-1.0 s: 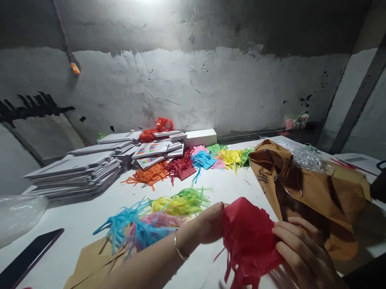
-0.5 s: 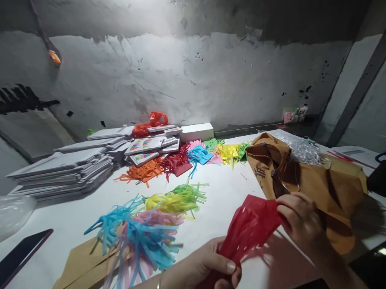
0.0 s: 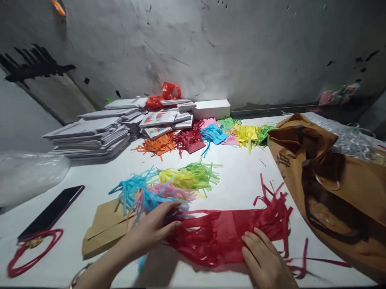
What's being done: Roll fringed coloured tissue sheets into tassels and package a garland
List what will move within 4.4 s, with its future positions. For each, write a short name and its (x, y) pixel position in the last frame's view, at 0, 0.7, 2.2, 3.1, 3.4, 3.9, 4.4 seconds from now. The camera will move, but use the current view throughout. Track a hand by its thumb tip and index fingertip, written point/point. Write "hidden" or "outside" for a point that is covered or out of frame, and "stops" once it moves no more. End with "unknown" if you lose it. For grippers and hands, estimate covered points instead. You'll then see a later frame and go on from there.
red fringed tissue sheet: (224, 235) (231, 233) (235, 231) (232, 234) (232, 232) (226, 230) (228, 234)
left hand: (182, 222)/(185, 208) (221, 258)/(230, 257) (214, 224)/(214, 229) (225, 243)/(226, 241) (213, 226)/(215, 234) (215, 226)/(212, 231) (228, 239)/(224, 244)
right hand: (257, 255)/(243, 253) (245, 261)/(238, 252) (251, 220)/(249, 220) (251, 242)/(239, 237) (249, 224)/(248, 235) (242, 226)/(232, 228) (243, 239)/(231, 237)

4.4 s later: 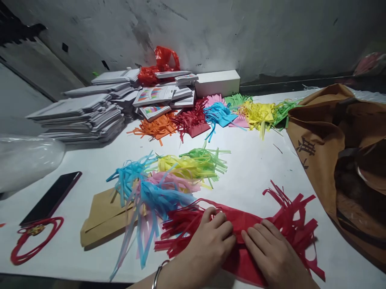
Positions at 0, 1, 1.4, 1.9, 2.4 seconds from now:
left hand: (237, 235)/(233, 240) (233, 235)/(234, 235) (232, 234)/(231, 240) (228, 230)/(228, 234) (239, 231)/(234, 237)
right hand: (257, 242)/(242, 236) (250, 236)/(242, 242) (256, 244)/(243, 243) (263, 231)/(257, 235) (256, 237)/(243, 233)

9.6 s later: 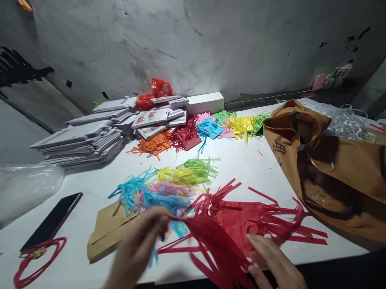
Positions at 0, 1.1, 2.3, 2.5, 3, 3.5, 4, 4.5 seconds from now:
red fringed tissue sheet: (208, 239) (161, 182) stops
red fringed tissue sheet: (244, 221) (240, 224) (242, 224) (241, 230) (239, 223) (235, 219) (237, 227) (234, 226)
left hand: (164, 217)/(167, 219) (234, 246)/(240, 249) (235, 249)/(242, 239) (230, 251)/(237, 244) (221, 212)/(220, 223) (218, 211)/(220, 221) (229, 233)/(233, 236) (216, 219)/(217, 228)
right hand: (248, 264)/(242, 242) (251, 257)/(241, 245) (269, 257)/(256, 245) (261, 248)/(247, 244) (252, 214)/(253, 215) (254, 233)/(242, 227) (252, 237)/(242, 235) (250, 217)/(256, 231)

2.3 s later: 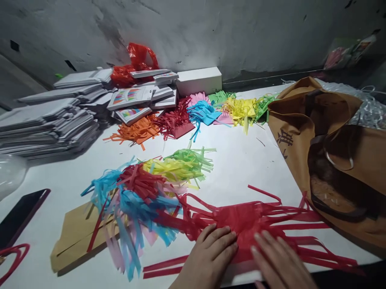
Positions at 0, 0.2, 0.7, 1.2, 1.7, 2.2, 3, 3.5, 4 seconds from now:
red fringed tissue sheet: (240, 229) (239, 236) (236, 226) (232, 222) (233, 232) (230, 230) (225, 240) (227, 237) (221, 241)
left hand: (231, 262)/(240, 247) (226, 266)/(234, 253) (215, 213)/(215, 224) (213, 212)/(214, 223) (225, 240)/(230, 242) (210, 221)/(211, 231) (221, 240)/(220, 246) (210, 231)/(215, 236) (216, 238)/(218, 246)
right hand: (270, 269)/(256, 254) (261, 259)/(245, 251) (252, 216)/(253, 217) (254, 240)/(240, 232) (251, 245)/(240, 240) (249, 220)/(255, 234) (243, 246)/(230, 243) (247, 225)/(247, 232) (229, 240)/(224, 248)

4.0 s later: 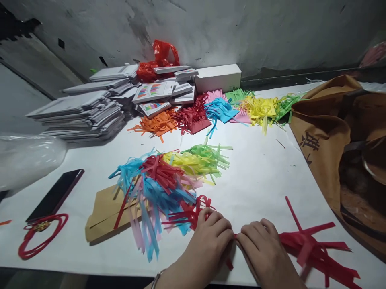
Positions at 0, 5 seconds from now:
red fringed tissue sheet: (236, 238) (174, 175)
left hand: (231, 234)/(233, 243) (141, 136)/(141, 134)

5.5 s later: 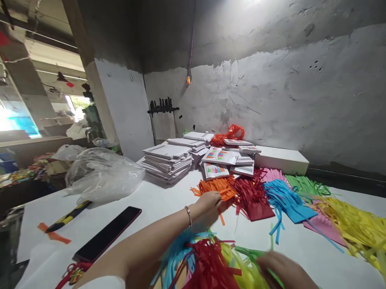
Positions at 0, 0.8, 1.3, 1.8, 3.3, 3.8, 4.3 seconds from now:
stack of orange fringed tissue sheets: (217, 190) (215, 192) (214, 194) (214, 193) (217, 195) (209, 187) (215, 202)
single orange fringed tissue sheet: hidden hidden hidden hidden (233, 193) (271, 204) (343, 255)
left hand: (223, 205)/(223, 200) (214, 206)/(214, 204) (222, 207)/(219, 206) (221, 207)/(220, 205) (226, 196)/(224, 200) (205, 170)/(205, 169) (280, 259)/(277, 205)

